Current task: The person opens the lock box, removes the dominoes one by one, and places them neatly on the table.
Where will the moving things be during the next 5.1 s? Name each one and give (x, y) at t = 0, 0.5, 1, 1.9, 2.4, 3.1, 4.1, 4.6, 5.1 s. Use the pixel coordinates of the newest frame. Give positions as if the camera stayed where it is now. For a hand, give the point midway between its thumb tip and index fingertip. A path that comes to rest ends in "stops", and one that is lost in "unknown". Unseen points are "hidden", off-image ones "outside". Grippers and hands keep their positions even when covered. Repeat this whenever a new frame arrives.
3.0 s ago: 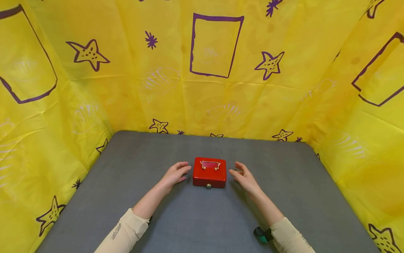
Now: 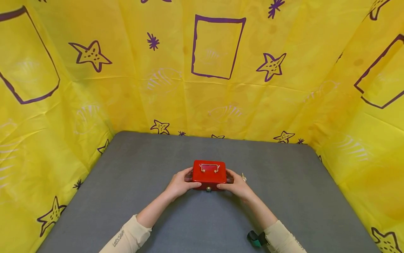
left hand: (195, 176) (194, 174) (193, 171) (192, 169) stops
right hand: (218, 178) (218, 177) (218, 174) (217, 172) (218, 171) (219, 170) (220, 171) (224, 171) (234, 171)

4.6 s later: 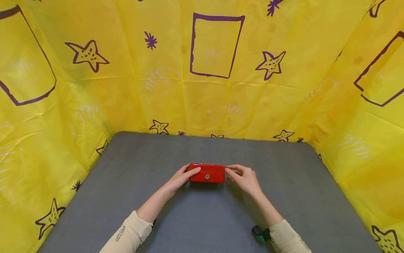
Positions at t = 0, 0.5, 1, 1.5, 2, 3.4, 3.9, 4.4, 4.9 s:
right hand: (224, 170) (234, 171) (242, 174) (244, 177) (243, 178) (243, 181) (243, 180) (241, 178) (240, 178)

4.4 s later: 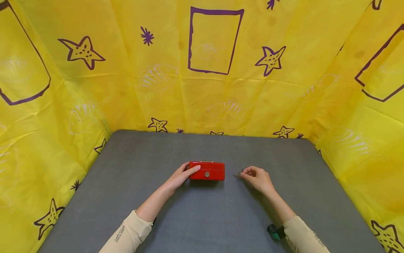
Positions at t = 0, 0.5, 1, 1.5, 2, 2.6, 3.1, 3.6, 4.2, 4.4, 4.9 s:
small silver keys on a ring: (240, 176) (240, 174) (236, 176) (232, 176) (225, 176) (216, 176) (212, 179) (210, 180) (208, 180) stops
right hand: (241, 176) (239, 176) (237, 177) (232, 178) (225, 179) (216, 179) (212, 180) (209, 180) (207, 177) (206, 175) (205, 174)

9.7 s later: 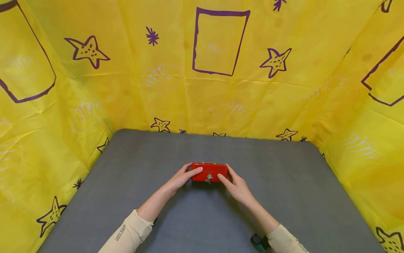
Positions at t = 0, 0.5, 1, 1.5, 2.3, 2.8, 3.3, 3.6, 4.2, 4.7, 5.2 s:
red metal lock box: (210, 173) (210, 175) (209, 177) (209, 181) (208, 185) stops
small silver keys on a ring: (208, 179) (208, 182) (208, 188) (208, 195) (208, 204) stops
left hand: (194, 168) (193, 169) (193, 171) (194, 176) (194, 184) (194, 187) stops
right hand: (221, 170) (221, 173) (220, 177) (220, 182) (220, 188) stops

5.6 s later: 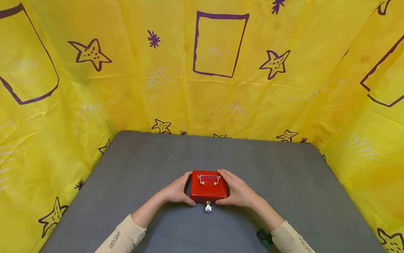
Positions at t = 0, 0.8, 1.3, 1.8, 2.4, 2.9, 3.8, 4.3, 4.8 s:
right hand: (214, 188) (214, 187) (214, 184) (216, 178) (217, 171) (219, 167) (221, 160) stops

